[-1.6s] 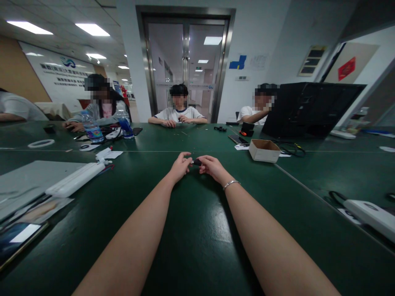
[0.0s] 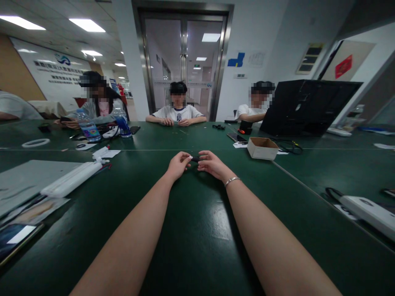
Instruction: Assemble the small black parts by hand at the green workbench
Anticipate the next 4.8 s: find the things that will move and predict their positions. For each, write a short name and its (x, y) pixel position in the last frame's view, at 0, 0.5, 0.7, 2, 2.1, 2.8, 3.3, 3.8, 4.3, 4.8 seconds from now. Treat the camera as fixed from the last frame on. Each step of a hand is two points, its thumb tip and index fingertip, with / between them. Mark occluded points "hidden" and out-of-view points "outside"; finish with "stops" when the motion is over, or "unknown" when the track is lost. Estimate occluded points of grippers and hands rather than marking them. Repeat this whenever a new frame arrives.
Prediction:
left hand: (191, 158)/(191, 158) (191, 157)/(189, 157) (190, 157)/(189, 157) (188, 157)/(188, 156) (188, 157)/(188, 156) (187, 157)/(188, 156) (188, 157)/(188, 156) (188, 156)/(189, 156) (191, 158)/(190, 166) (190, 155)/(187, 168)
right hand: (196, 159)/(199, 154) (197, 155)/(199, 154) (196, 159)/(200, 152) (198, 156)/(198, 153) (197, 158)/(199, 151) (198, 157)/(199, 150) (197, 157)/(197, 152) (196, 157)/(196, 157) (189, 170)/(195, 164) (187, 166)/(192, 166)

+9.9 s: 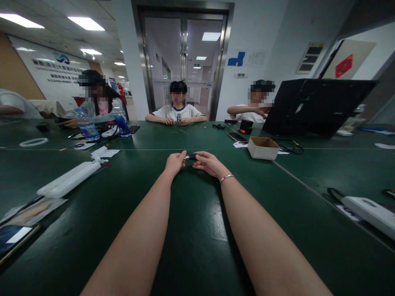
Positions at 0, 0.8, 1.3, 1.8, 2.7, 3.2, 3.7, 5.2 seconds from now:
left hand: (186, 151)/(185, 161) (185, 150)/(184, 161) (187, 153)/(188, 154) stops

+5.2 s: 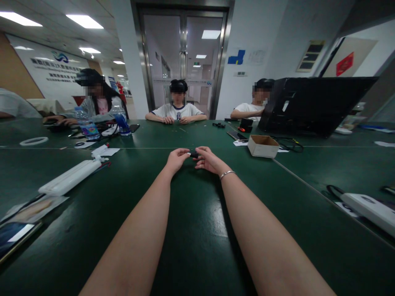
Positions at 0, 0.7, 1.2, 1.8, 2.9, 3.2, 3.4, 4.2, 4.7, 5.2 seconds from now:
left hand: (189, 155)/(189, 151) (188, 154)/(189, 151) (188, 154)/(189, 151) (188, 154)/(190, 152) (188, 153)/(189, 152) (188, 153)/(189, 152) (187, 153)/(188, 153) (187, 149)/(186, 160) (188, 151)/(187, 163) (188, 151)/(185, 156)
right hand: (194, 153)/(198, 149) (195, 152)/(198, 149) (193, 157)/(198, 145) (195, 155)/(195, 149) (196, 154)/(196, 150) (196, 154)/(196, 149) (196, 156)/(196, 149) (197, 156)/(196, 152) (197, 156)/(196, 152) (186, 164)/(190, 159)

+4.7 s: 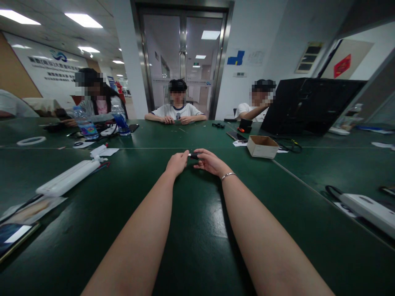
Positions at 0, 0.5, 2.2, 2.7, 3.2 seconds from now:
small black connector with metal tip: (193, 155) (187, 159) (251, 183) (193, 160) (193, 162)
right hand: (197, 156)/(196, 152) (186, 165)/(189, 160) (240, 186)/(237, 184) (188, 163)/(187, 162) (188, 167)/(187, 163)

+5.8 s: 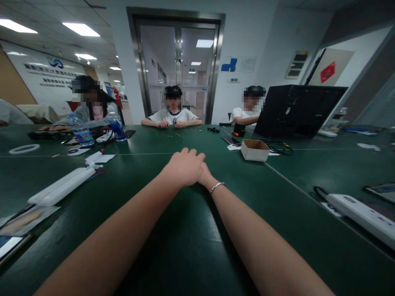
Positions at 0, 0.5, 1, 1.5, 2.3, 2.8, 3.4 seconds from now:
left hand: (204, 167)/(203, 162) (188, 163)/(191, 161) (183, 162)/(184, 160) (184, 160)/(183, 166) (181, 159)/(182, 170) (180, 160)/(181, 172) (180, 156)/(180, 170)

